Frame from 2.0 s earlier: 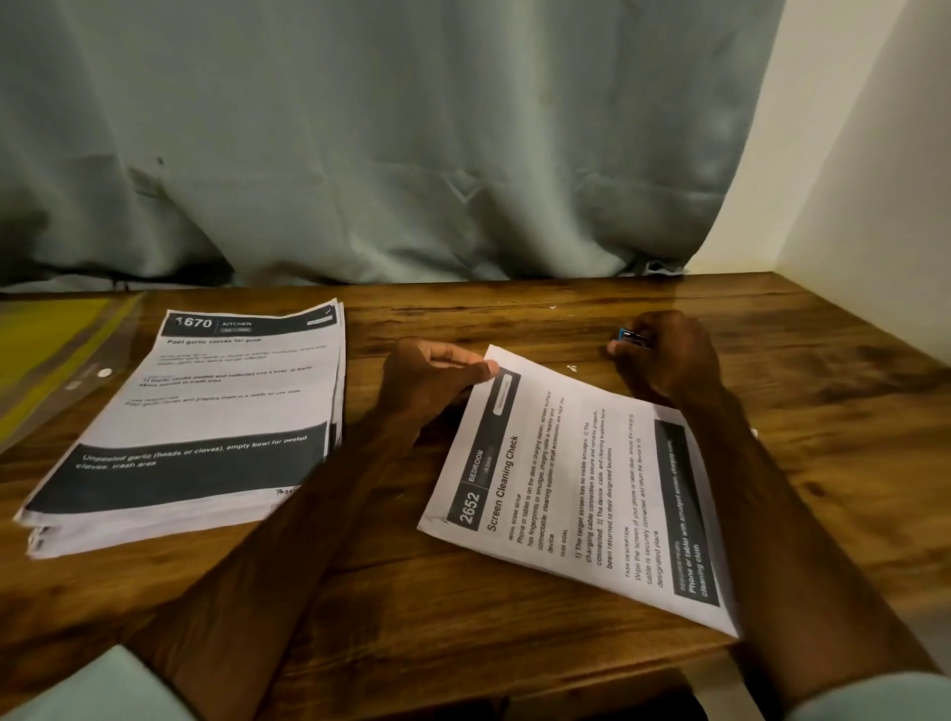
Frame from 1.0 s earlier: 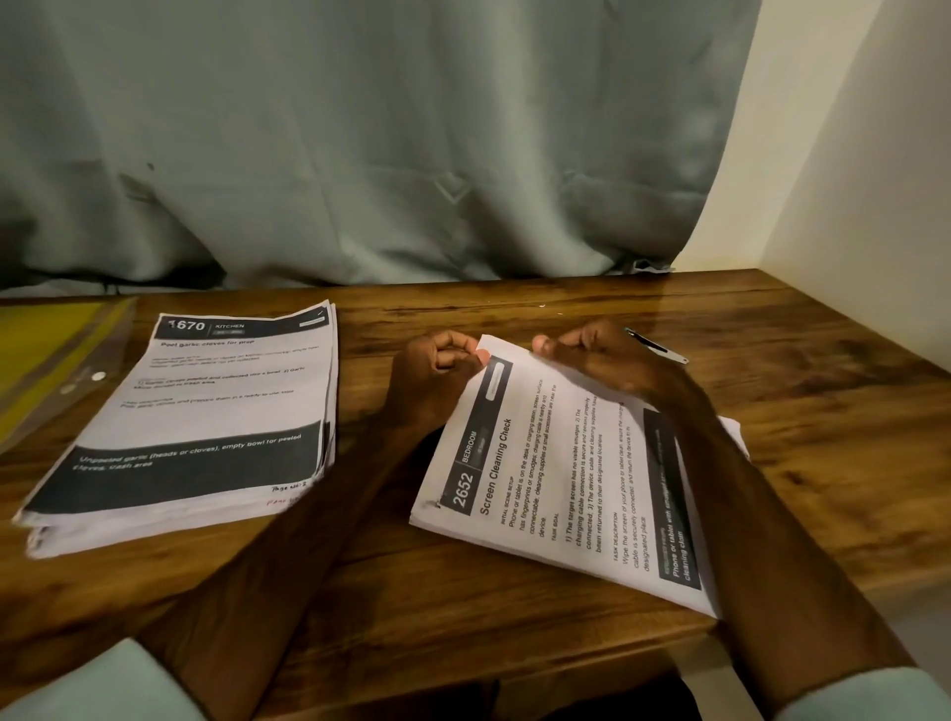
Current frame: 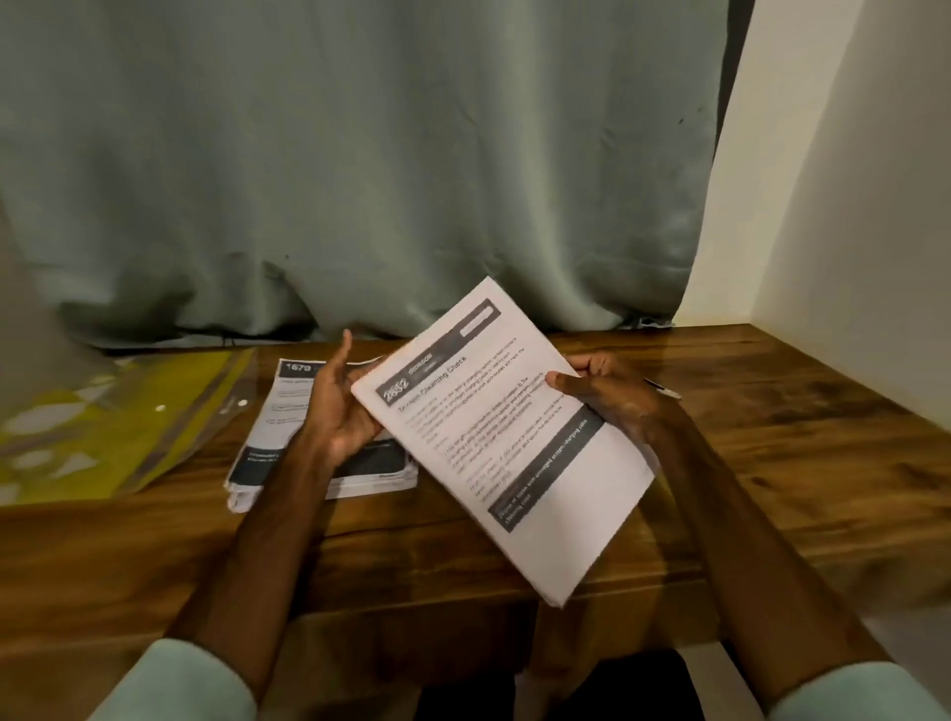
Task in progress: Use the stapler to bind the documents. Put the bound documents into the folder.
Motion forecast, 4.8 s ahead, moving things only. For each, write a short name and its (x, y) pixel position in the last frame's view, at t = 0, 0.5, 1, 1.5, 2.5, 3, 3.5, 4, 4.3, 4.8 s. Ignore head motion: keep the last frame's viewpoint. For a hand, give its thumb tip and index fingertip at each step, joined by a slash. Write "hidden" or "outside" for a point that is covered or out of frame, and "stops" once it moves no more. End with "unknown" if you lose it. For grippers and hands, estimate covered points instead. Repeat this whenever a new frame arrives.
stapled document headed 2652 Screen Cleaning Check: (508, 431) (448, 421) (348, 385) (335, 426) (409, 423) (511, 407) stops
yellow patterned clear plastic folder: (111, 421) (111, 421) (111, 421) (111, 421) (111, 421) (140, 430) (259, 449) (289, 456) stops
left hand: (356, 332)/(414, 351) (390, 409)/(384, 399) (282, 356)/(288, 348) (291, 414)/(257, 415) (364, 448)/(343, 442) (220, 437)/(188, 422) (348, 466)/(315, 450) (349, 453)/(312, 436) (336, 456)/(307, 435) (331, 431)/(314, 422)
right hand: (546, 376)/(540, 374) (498, 408)/(494, 404) (393, 380)/(400, 370) (370, 414)/(392, 398) (450, 413)/(471, 388) (294, 454)/(312, 420) (414, 425)/(424, 402) (369, 446)/(368, 429) (350, 456)/(363, 421) (352, 453)/(364, 422)

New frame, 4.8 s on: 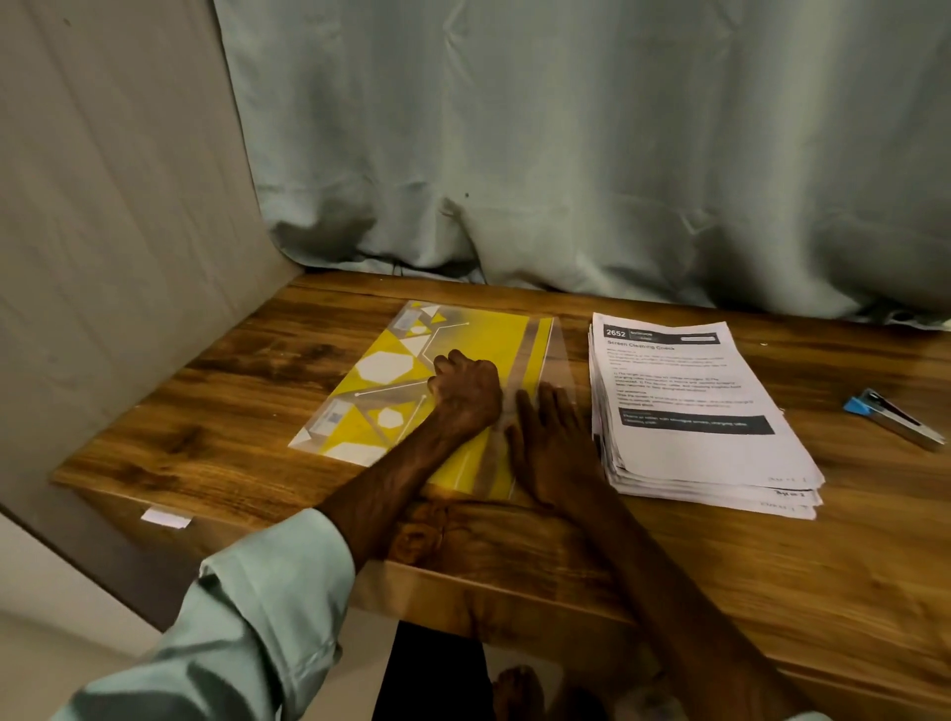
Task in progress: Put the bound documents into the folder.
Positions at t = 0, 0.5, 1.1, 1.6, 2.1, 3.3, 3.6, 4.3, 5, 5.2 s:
yellow patterned clear plastic folder: (437, 394) (454, 389) (482, 397) (467, 380) (456, 364) (471, 366) stops
left hand: (489, 388)/(473, 375) (476, 370)/(508, 317) (506, 387)/(510, 326) (446, 366)/(455, 359) (424, 337)/(435, 331) (446, 355)/(456, 359) stops
right hand: (511, 422)/(523, 386) (513, 426)/(524, 399) (513, 428)/(521, 403) (469, 408)/(475, 364) (453, 412)/(462, 380) (723, 396)/(755, 397) (737, 377)/(759, 381) (780, 357)/(787, 357) (723, 360)/(748, 369) (720, 368)/(748, 381)

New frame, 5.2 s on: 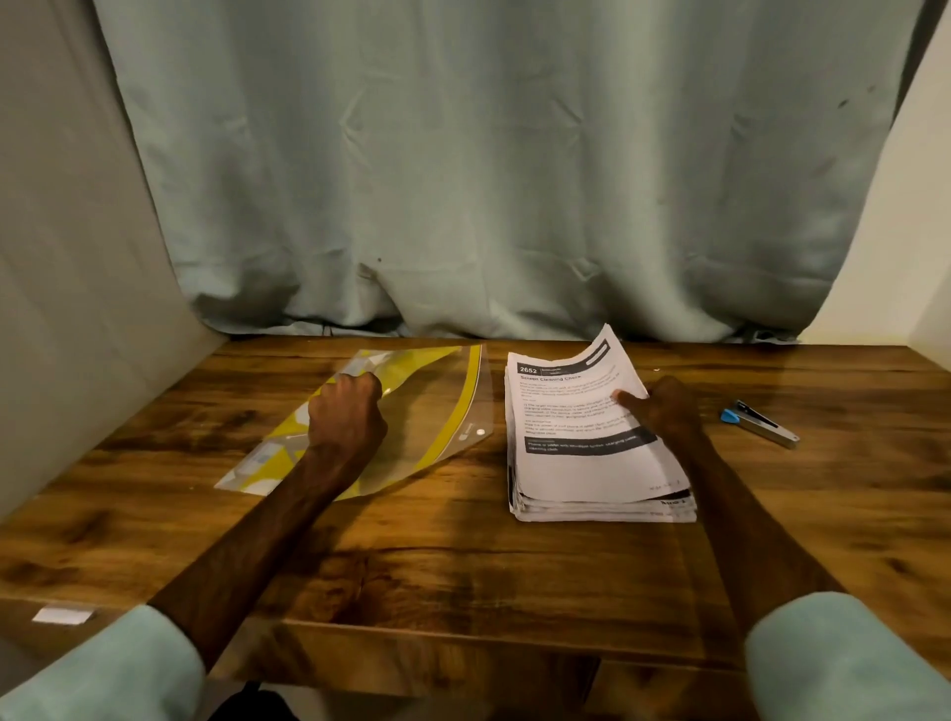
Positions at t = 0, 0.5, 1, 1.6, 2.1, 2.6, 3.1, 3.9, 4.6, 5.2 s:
stapled document headed 2652 Screen Cleaning Check: (585, 421) (584, 420) (574, 368) (503, 418) (456, 417) (403, 429) (386, 432) (379, 402) (391, 405) (391, 405)
yellow patterned clear plastic folder: (374, 418) (373, 417) (368, 420) (361, 422) (335, 428) (334, 433) (335, 434) (338, 437) (330, 439) (340, 439)
left hand: (361, 409)/(371, 409) (362, 411)/(369, 410) (367, 405)/(361, 407) (379, 398)/(365, 402) (354, 405)/(360, 413) (355, 415)/(363, 426) (359, 416)/(370, 417) (363, 420)/(371, 413) (361, 424)/(367, 421) (371, 432)/(383, 424)
right hand: (614, 395)/(640, 404) (614, 409)/(630, 408) (615, 363)/(620, 366) (538, 404)/(553, 400) (489, 398)/(506, 391) (439, 413)/(454, 402) (424, 436)/(434, 425) (389, 447)/(393, 442) (501, 387)/(498, 392) (606, 426)/(642, 406)

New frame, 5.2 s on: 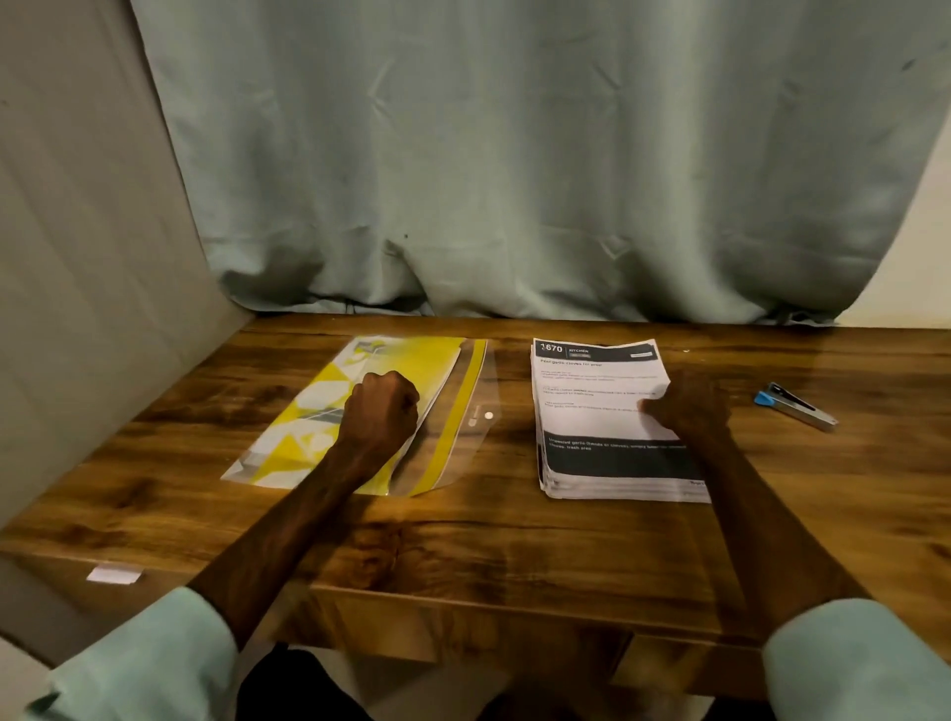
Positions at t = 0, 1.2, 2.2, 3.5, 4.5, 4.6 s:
stapled document headed 1670 Kitchen: (611, 413) (605, 401) (475, 402) (406, 389) (424, 380) (424, 380)
left hand: (402, 409)/(414, 401) (406, 409)/(414, 398) (396, 389)/(401, 382) (391, 385)/(398, 386) (395, 392)/(400, 388) (397, 395)/(402, 388)
right hand: (635, 407)/(673, 387) (647, 378)/(656, 371) (531, 382)/(537, 376) (420, 409)/(432, 404) (446, 402)/(441, 409) (483, 392)/(471, 400)

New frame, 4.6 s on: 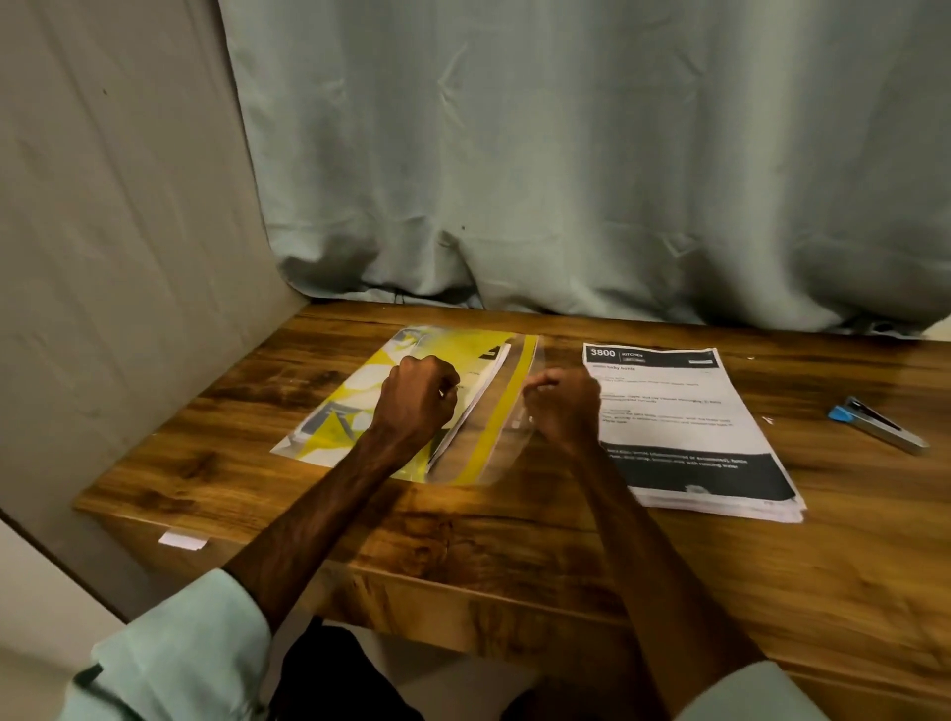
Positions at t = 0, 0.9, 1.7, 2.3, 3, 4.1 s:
stapled document headed 3800: (675, 425) (661, 420) (658, 416) (673, 386) (651, 394) (512, 392)
right hand: (538, 389)/(524, 397) (731, 413)/(748, 401) (713, 392)/(728, 381) (738, 374)/(739, 363) (708, 399)/(713, 393) (572, 386)/(577, 379)

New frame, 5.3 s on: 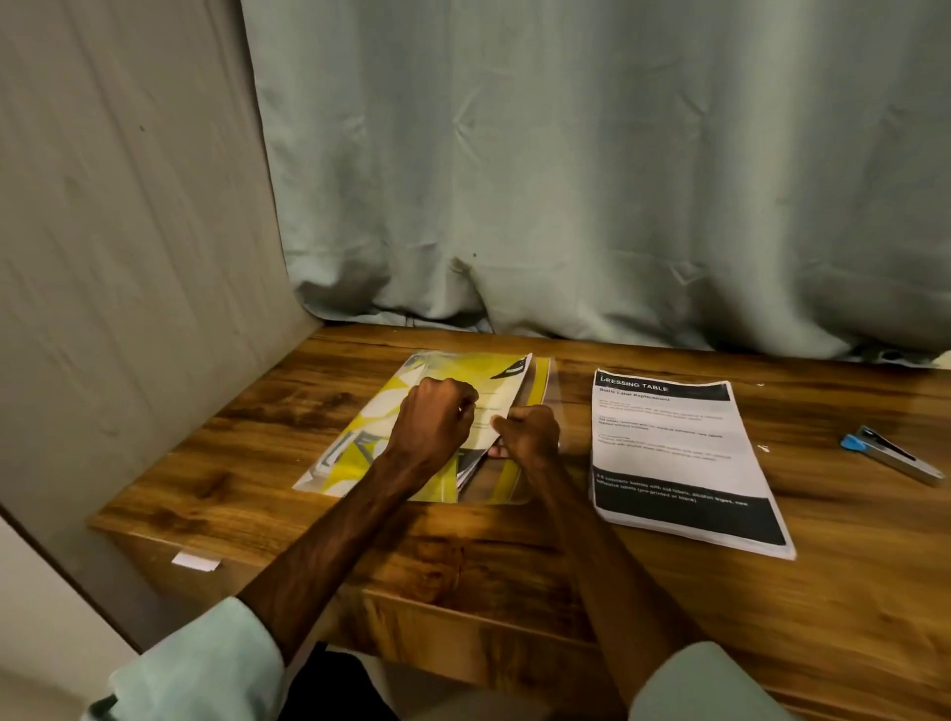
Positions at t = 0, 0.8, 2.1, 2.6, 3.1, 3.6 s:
left hand: (467, 402)/(468, 407) (468, 406)/(472, 406) (459, 394)/(464, 396) (462, 397)/(466, 396) (465, 409)/(469, 407) (467, 427)/(472, 417)
right hand: (498, 422)/(498, 424) (494, 420)/(498, 429) (485, 408)/(498, 395) (484, 398)/(507, 379) (487, 398)/(514, 372) (639, 407)/(650, 388)

